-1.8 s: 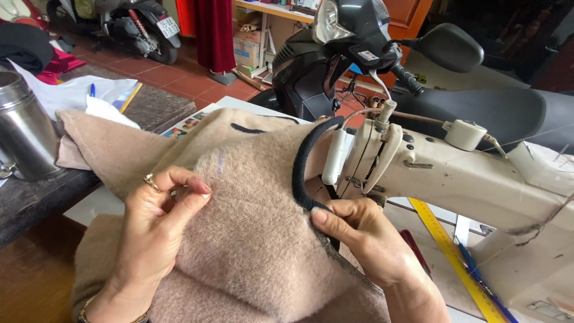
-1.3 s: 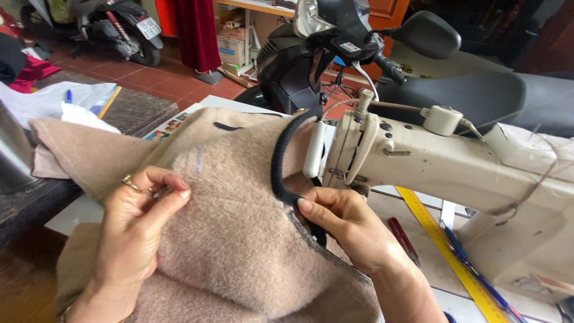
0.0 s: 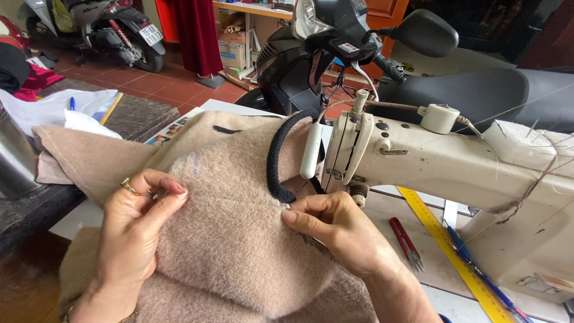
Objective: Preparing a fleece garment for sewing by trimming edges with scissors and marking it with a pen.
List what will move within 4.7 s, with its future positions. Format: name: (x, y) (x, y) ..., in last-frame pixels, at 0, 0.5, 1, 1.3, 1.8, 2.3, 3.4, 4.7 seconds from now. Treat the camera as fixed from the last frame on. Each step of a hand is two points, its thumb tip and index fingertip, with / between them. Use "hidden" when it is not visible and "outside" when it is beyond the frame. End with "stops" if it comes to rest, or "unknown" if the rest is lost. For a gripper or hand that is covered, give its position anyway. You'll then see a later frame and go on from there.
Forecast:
beige fleece garment with black trim: (224, 217) (225, 218) (225, 217) (226, 215) (228, 215) (225, 214) (219, 234) (236, 222)
left hand: (183, 195)/(178, 190) (184, 193)/(178, 188) (182, 193)/(177, 188) (182, 191)/(175, 187) (182, 193)/(176, 189) (184, 195)/(178, 191) (244, 258)/(261, 219) (228, 188)/(242, 196)
right hand: (285, 215)/(297, 234) (286, 217)/(291, 229) (302, 240)/(294, 234) (313, 249)/(305, 241) (316, 253)/(310, 246) (286, 236)/(277, 215) (316, 279)/(318, 276) (348, 308)/(343, 283)

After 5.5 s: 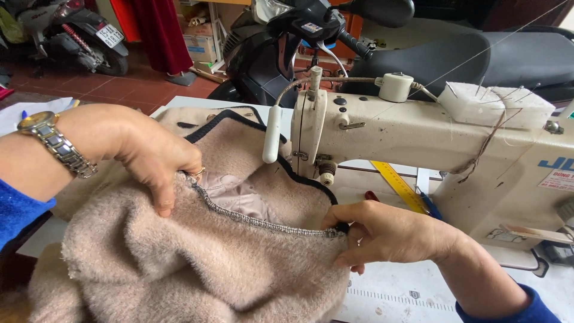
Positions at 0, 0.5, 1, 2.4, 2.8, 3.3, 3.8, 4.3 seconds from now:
beige fleece garment with black trim: (202, 229) (201, 229) (203, 229) (197, 218) (195, 220) (197, 220) (204, 219) (205, 218)
left hand: (162, 216)/(173, 196) (164, 219)/(177, 197) (168, 221)/(180, 204) (104, 183)/(168, 141) (125, 197)/(174, 154) (186, 184)/(211, 162) (187, 197)/(225, 184) (188, 197)/(223, 184)
right hand: (340, 264)/(323, 243) (337, 263)/(323, 246) (337, 266)/(324, 249) (344, 258)/(347, 260) (337, 261)/(346, 262) (336, 262)/(340, 262) (335, 261)/(324, 257) (341, 258)/(321, 243)

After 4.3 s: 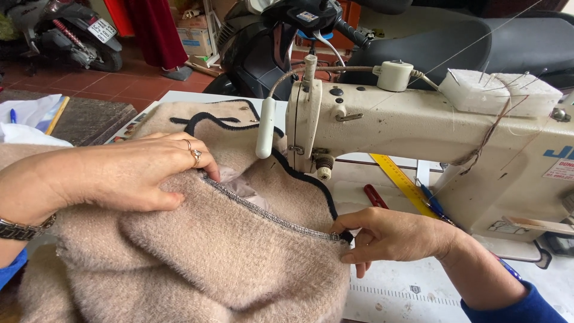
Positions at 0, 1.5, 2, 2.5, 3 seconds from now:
beige fleece garment with black trim: (197, 220) (198, 236) (236, 235) (251, 232) (219, 247)
blue ballpoint pen: (505, 265) (505, 265) (505, 265) (471, 233) (449, 213)
left hand: (179, 198)/(216, 184) (206, 211)/(240, 196) (259, 221)/(258, 211) (260, 219)/(258, 214) (266, 220)/(264, 213)
right hand: (341, 259)/(320, 243) (336, 254)/(332, 257) (430, 196)/(419, 199) (465, 240)/(458, 228) (456, 233)/(463, 229)

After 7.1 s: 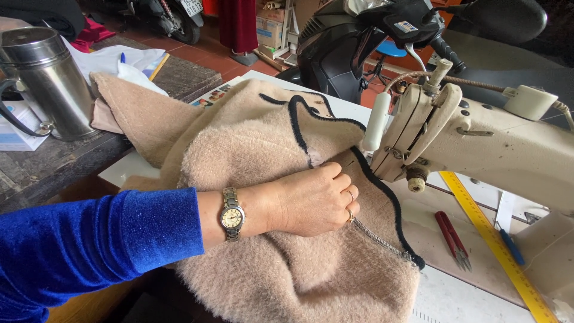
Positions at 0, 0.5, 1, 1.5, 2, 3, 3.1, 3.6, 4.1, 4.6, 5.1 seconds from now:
beige fleece garment with black trim: (265, 238) (266, 238) (266, 229) (271, 223) (272, 225) (270, 228) (271, 228) (271, 227) (270, 227) (264, 225) (262, 223)
blue ballpoint pen: hidden hidden (444, 293) (399, 291) (399, 291) (401, 295) (400, 291) (404, 295) (406, 298) (411, 296) (411, 295)
left hand: (337, 207)/(328, 208) (338, 209)/(330, 209) (346, 208)/(335, 211) (345, 214)/(331, 218) stops

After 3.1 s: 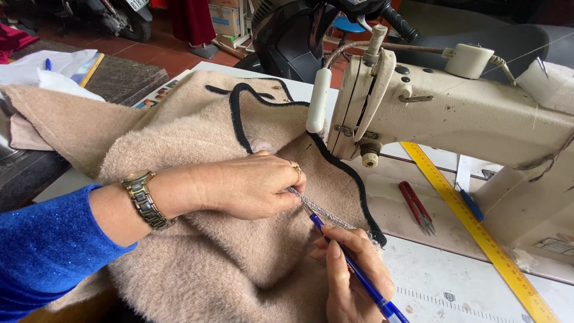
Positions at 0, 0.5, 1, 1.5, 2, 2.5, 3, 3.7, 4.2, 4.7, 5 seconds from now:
beige fleece garment with black trim: (224, 224) (225, 224) (223, 223) (216, 223) (213, 221) (256, 229) (261, 233) (263, 195) (251, 203) stops
blue ballpoint pen: (354, 267) (358, 271) (359, 274) (361, 271) (359, 271) (451, 288) (452, 252) (463, 245) stops
left hand: (295, 197)/(289, 202) (297, 199)/(291, 202) (294, 199)/(291, 204) (296, 198)/(293, 202) (298, 197)/(292, 203) (302, 199)/(294, 204) (306, 201)/(300, 202) (353, 234)/(345, 240) (369, 266)/(365, 243) (346, 246)/(359, 243) (346, 246)/(364, 243)
right hand: (335, 243)/(325, 230) (335, 246)/(324, 235) (335, 246)/(320, 237) (339, 243)/(324, 233) (339, 244)/(323, 238) (416, 250)/(408, 237) (459, 243)/(427, 213) (462, 271)/(445, 261) (382, 273)/(364, 246) (375, 265)/(369, 248) (384, 257)/(373, 251)

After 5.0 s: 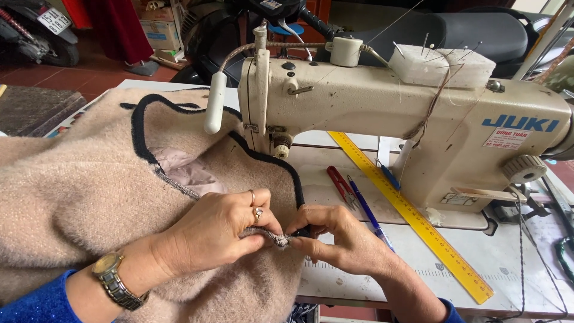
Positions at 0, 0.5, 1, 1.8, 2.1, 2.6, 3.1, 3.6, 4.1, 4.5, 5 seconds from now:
left hand: (261, 239)/(278, 233) (283, 234)/(271, 241) (276, 240)/(282, 238) (263, 255)/(271, 243) (271, 251)/(269, 247) (274, 258)/(269, 232) (267, 259)/(258, 245) (279, 255)/(273, 243) (280, 240)/(279, 240) (278, 246)/(283, 244) (277, 278)/(273, 247)
right hand: (290, 242)/(285, 238) (291, 236)/(286, 239) (287, 238)/(288, 243) (284, 236)/(284, 244) (285, 235)/(284, 241) (289, 239)/(285, 238) (273, 259)/(277, 250) (279, 249)/(291, 237) (293, 239)/(276, 224) (298, 233)/(286, 237) (290, 252)/(272, 233)

